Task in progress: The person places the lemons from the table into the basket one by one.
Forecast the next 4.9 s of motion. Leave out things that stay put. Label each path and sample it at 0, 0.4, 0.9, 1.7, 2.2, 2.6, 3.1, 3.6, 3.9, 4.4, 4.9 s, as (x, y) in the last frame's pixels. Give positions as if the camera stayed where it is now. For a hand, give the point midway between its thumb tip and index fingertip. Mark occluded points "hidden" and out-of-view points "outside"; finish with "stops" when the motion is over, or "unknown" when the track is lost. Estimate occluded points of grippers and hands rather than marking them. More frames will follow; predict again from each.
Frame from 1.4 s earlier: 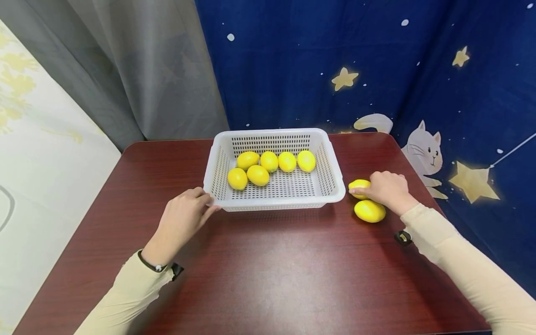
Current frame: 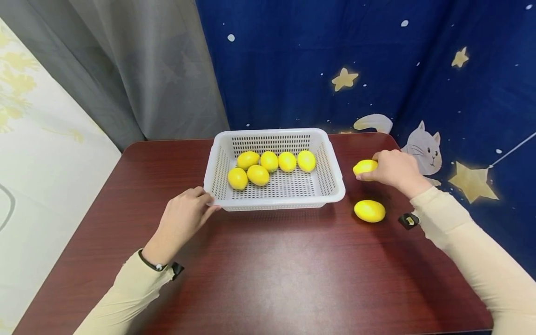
yellow lemon: (366, 168) (363, 165) (349, 153) (314, 148) (298, 146) (289, 145) (275, 144) (274, 156) (274, 163) (274, 168) (274, 170)
right hand: (361, 173) (359, 168) (345, 157) (310, 150) (294, 148) (282, 147) (268, 146) (268, 158) (269, 164) (270, 169) (270, 170)

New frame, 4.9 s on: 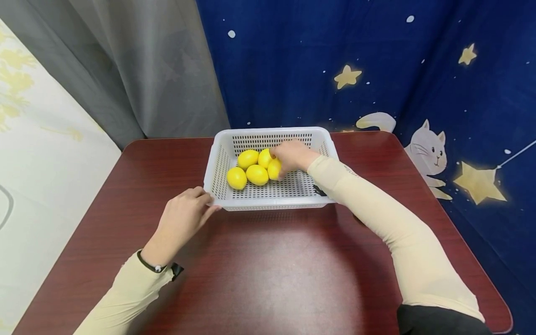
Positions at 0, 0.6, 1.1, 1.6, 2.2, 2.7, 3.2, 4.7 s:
right hand: (271, 169) (270, 172) (270, 174) (270, 174) (271, 155) (282, 153) (302, 152) (353, 171)

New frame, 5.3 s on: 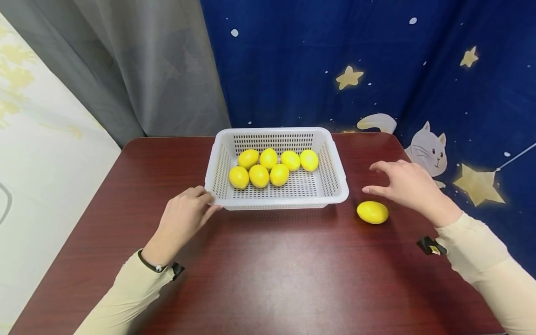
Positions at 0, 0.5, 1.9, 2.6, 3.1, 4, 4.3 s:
yellow lemon: (373, 212) (373, 212) (371, 211) (376, 178) (360, 165) (331, 155) (322, 154)
right hand: (364, 180) (370, 201) (369, 218) (374, 187) (356, 171) (326, 157) (316, 156)

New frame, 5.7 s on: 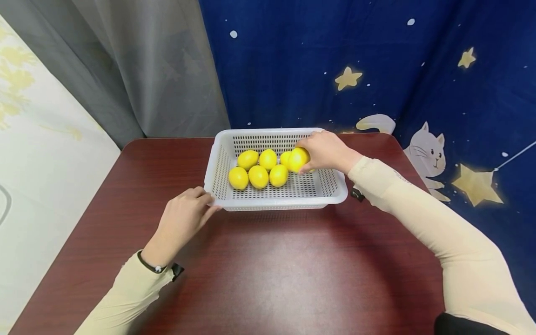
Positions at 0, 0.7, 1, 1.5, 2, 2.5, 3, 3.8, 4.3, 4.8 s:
yellow lemon: (298, 160) (290, 155) (283, 152) (279, 150) (279, 154) (277, 154) (276, 155) (274, 161) (272, 166) (272, 166)
right hand: (292, 161) (283, 156) (278, 153) (273, 151) (274, 156) (272, 156) (271, 158) (267, 160) (266, 166) (266, 167)

